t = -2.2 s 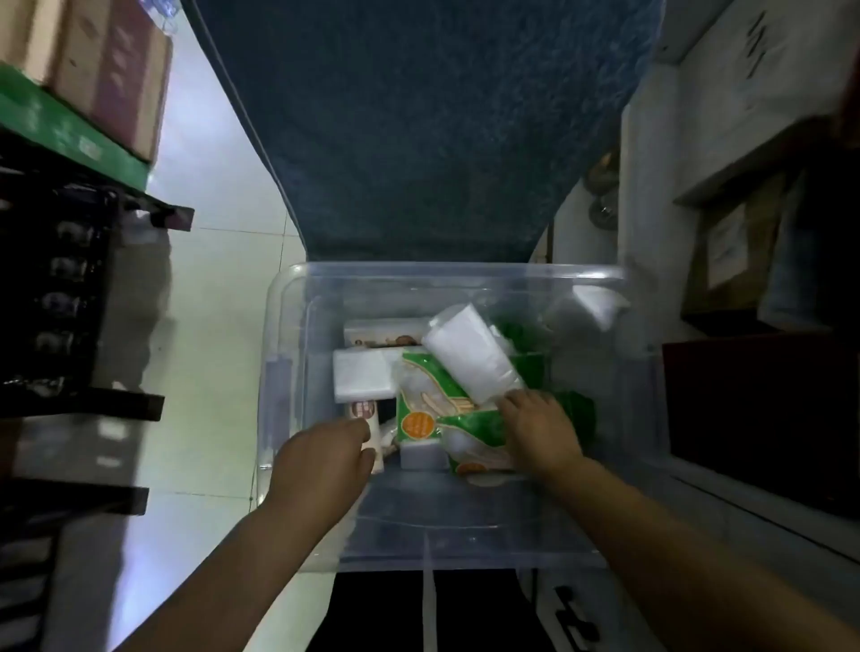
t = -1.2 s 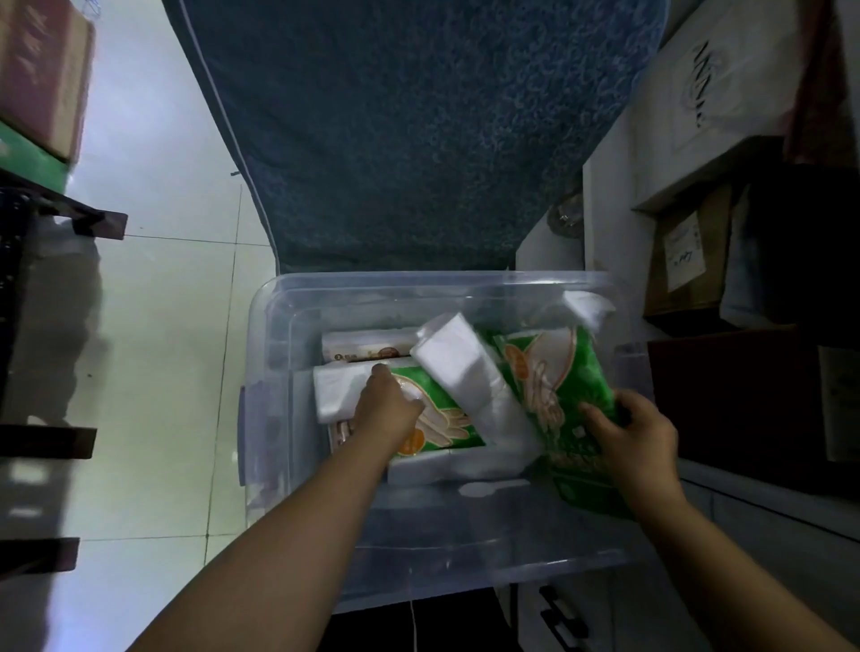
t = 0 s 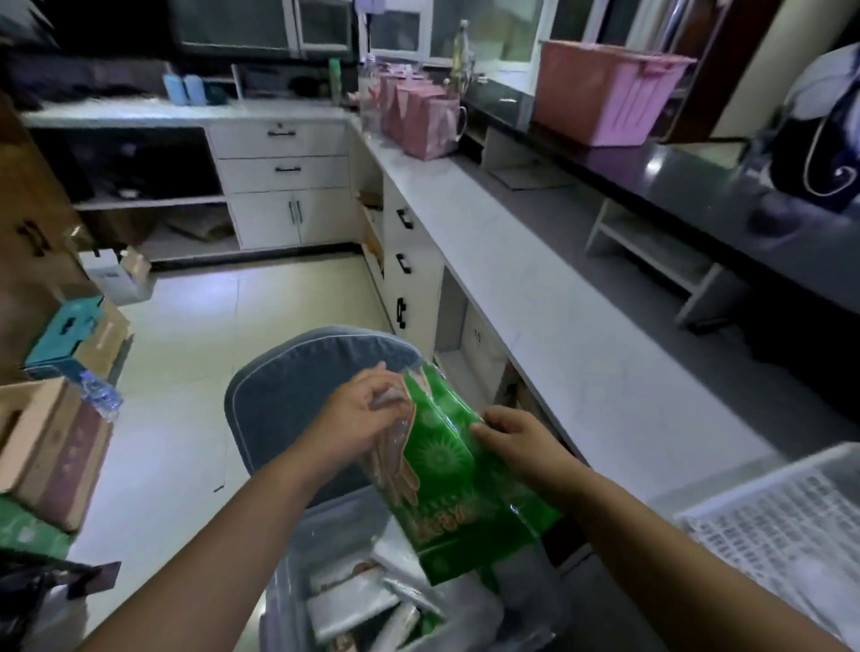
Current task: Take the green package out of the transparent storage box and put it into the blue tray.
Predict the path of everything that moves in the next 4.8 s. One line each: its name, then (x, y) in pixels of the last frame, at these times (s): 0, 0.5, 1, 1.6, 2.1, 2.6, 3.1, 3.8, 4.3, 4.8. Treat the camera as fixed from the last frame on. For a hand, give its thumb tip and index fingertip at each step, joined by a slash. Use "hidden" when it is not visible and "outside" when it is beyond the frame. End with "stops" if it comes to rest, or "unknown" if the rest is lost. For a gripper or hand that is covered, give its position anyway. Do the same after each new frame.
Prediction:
green glove package: (517, 495) (704, 641) outside hidden hidden outside outside outside outside outside
green glove package: (443, 477) (639, 523) outside outside hidden outside outside outside outside outside
left hand: (406, 405)/(414, 391) (609, 419)/(611, 431) outside outside outside outside outside outside outside outside
right hand: (470, 428)/(466, 448) (632, 531)/(655, 467) outside unknown

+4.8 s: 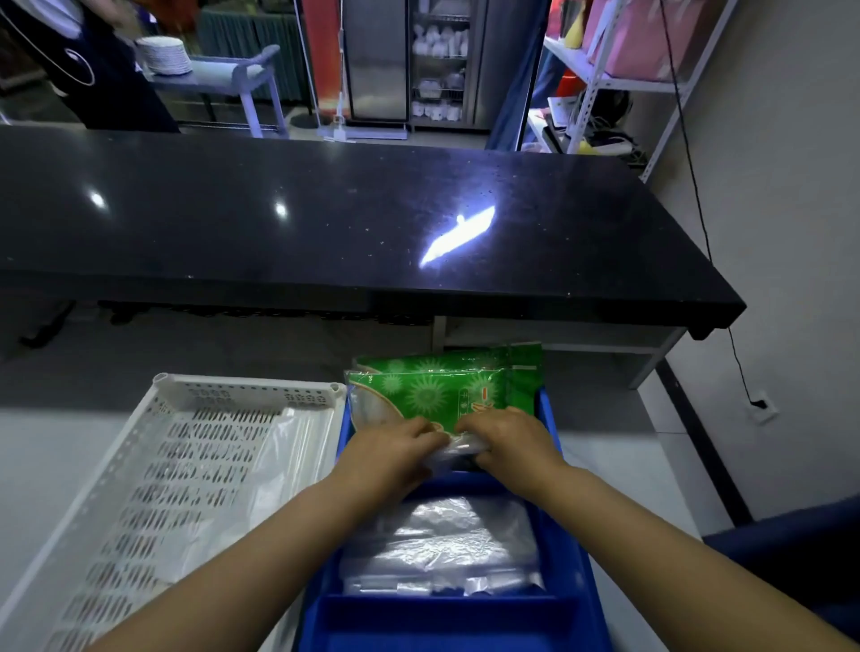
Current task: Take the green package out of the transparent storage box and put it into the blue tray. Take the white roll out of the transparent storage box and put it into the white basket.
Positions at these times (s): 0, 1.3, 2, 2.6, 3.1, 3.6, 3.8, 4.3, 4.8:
green glove package: (490, 363) (466, 368) (497, 375) stops
folded clear plastic gloves: (453, 450) (450, 463) (452, 463) (446, 457) (425, 467) (425, 467) (425, 467) hidden hidden
left hand: (429, 468)/(447, 431) (385, 395)/(396, 375) (444, 497)/(442, 450) (440, 503)/(411, 468) (390, 471)/(375, 461) outside outside unknown
right hand: (460, 451)/(451, 425) (504, 385)/(487, 365) (462, 479)/(469, 463) (457, 490)/(486, 473) (453, 456)/(473, 468) outside/(170, 648) outside outside outside

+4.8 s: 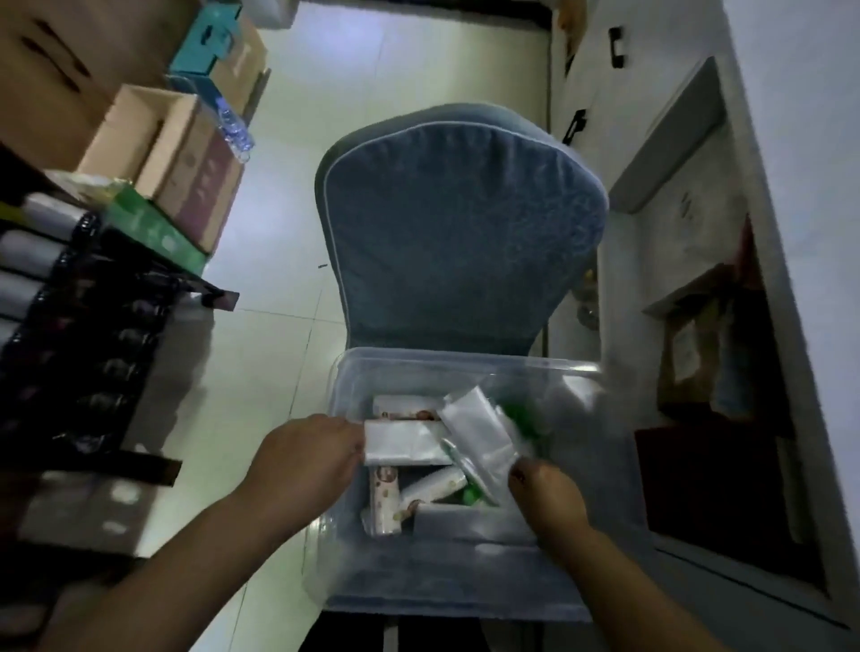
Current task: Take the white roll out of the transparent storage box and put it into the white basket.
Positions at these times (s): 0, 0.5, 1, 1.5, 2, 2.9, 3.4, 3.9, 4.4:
long banded white bag roll: (481, 437) (465, 441) (455, 406) (364, 360) (252, 389) (291, 389) (571, 476) outside outside
long banded white bag roll: (406, 442) (406, 442) (406, 442) (406, 442) (397, 441) (468, 379) outside hidden hidden
left hand: (364, 444)/(365, 443) (390, 452)/(393, 446) (434, 451)/(408, 385) (344, 384)/(333, 391) (245, 404)/(231, 417) (277, 402)/(277, 409) (547, 499)/(509, 500) outside outside
right hand: (517, 476)/(517, 485) (483, 458)/(495, 447) (459, 424)/(461, 406) (436, 390)/(435, 381) (415, 443)/(407, 412) (470, 383)/(474, 368) outside unknown

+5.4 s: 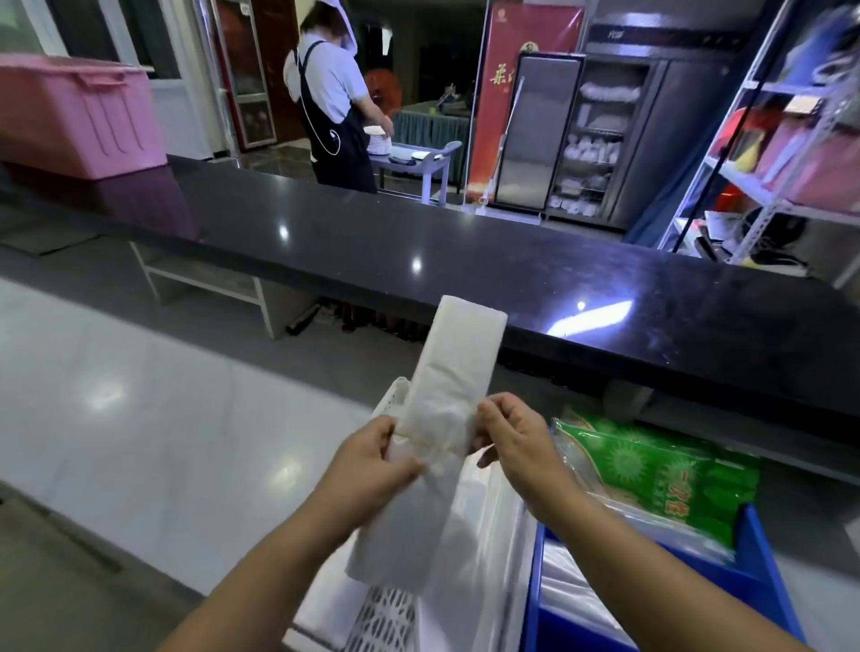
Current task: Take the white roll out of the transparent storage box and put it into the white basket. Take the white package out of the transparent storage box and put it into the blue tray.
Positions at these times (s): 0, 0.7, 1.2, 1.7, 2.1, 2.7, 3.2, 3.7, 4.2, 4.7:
long banded white bag roll: (430, 441) (406, 459) (437, 525) (440, 488) stops
loose white plastic bags: (477, 565) (489, 539) (499, 548) (487, 552) (487, 532) (482, 548) stops
left hand: (420, 468)/(421, 441) (372, 489)/(378, 489) (418, 545)/(423, 506) (468, 533)/(448, 506) (481, 528)/(461, 496) (442, 568)/(464, 532) outside outside outside outside
right hand: (474, 408)/(469, 419) (483, 563)/(472, 542) (519, 562)/(512, 551) (487, 511)/(444, 468) (509, 501)/(485, 473) (508, 507)/(485, 496) (349, 554)/(343, 564) outside outside outside

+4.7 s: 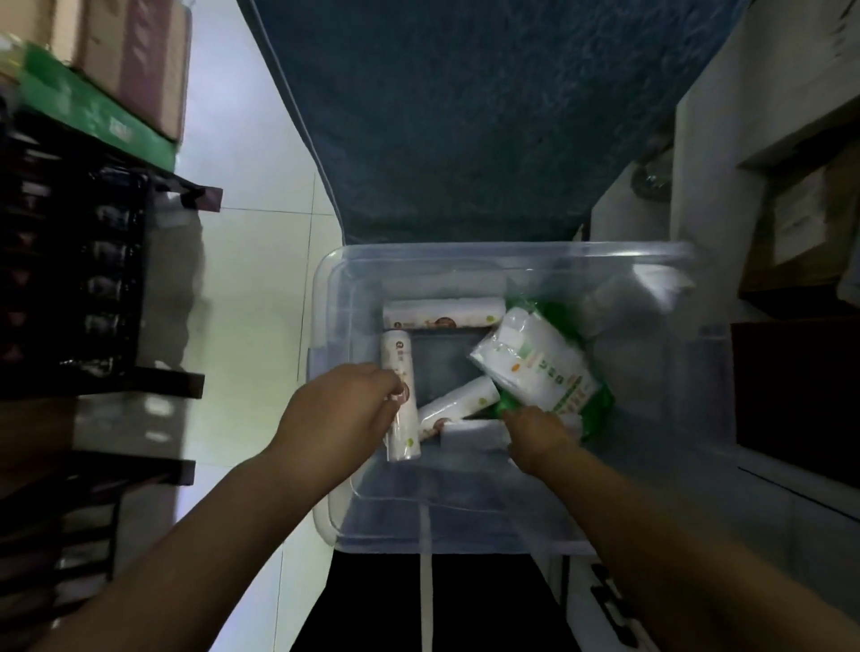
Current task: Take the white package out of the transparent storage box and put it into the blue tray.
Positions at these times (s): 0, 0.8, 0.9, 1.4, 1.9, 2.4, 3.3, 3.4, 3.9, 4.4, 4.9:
small banded white bag package: (486, 436) (512, 363) (501, 358) (461, 369) (425, 370) (408, 404) hidden hidden hidden hidden hidden
small white bag package: (642, 292) (642, 292) (642, 292) (637, 286) (599, 321) (630, 468) hidden hidden hidden hidden hidden
left hand: (396, 392)/(403, 385) (499, 382)/(493, 371) (491, 369)/(490, 356) (438, 387)/(447, 372) (394, 391)/(407, 377) (352, 424)/(379, 402) unknown
right hand: (511, 442)/(505, 420) (525, 367)/(528, 350) (585, 338)/(604, 315) (607, 309)/(668, 288) (634, 316)/(649, 316) unknown

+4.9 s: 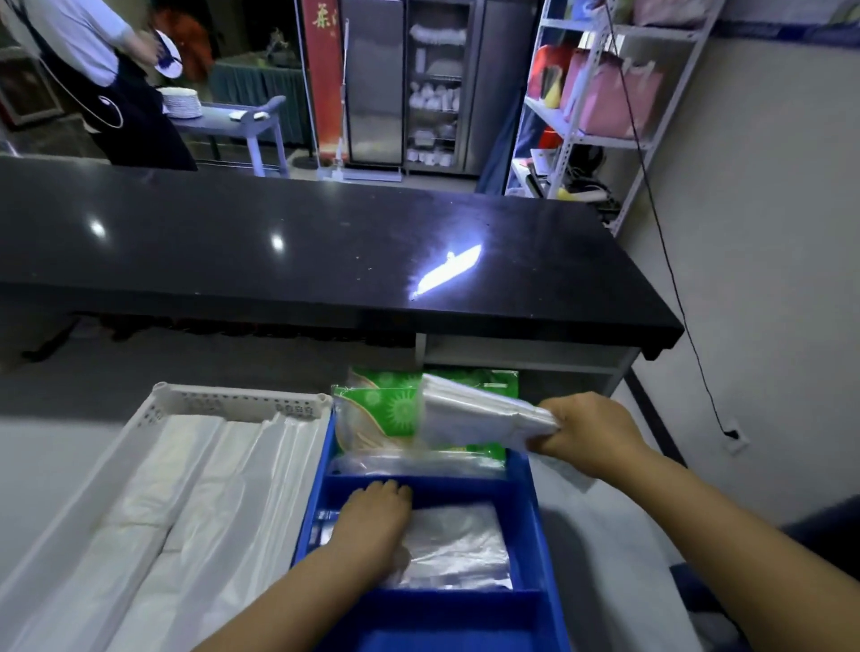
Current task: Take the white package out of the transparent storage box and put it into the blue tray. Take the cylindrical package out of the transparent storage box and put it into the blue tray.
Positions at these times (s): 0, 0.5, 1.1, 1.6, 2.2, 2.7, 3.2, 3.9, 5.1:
small banded white bag package: (490, 414) (402, 477) (409, 526) (412, 508) (420, 509) (387, 523) (387, 523) hidden hidden
small white bag package: (486, 430) (398, 494) (412, 540) (415, 520) (422, 521) (387, 538) (387, 538) hidden hidden
stack of clear plastic bags: (437, 547) (435, 561) (433, 573) (430, 559) (423, 558) (397, 559) (397, 559) hidden hidden
left hand: (390, 540)/(395, 500) (396, 559)/(399, 554) (404, 563)/(400, 548) (379, 529)/(390, 493) (365, 531)/(371, 504) (298, 542)/(288, 541) outside unknown
right hand: (523, 438)/(536, 430) (441, 482)/(463, 471) (445, 554)/(450, 526) (444, 514)/(447, 502) (467, 539)/(458, 504) (399, 504)/(399, 492) outside outside outside

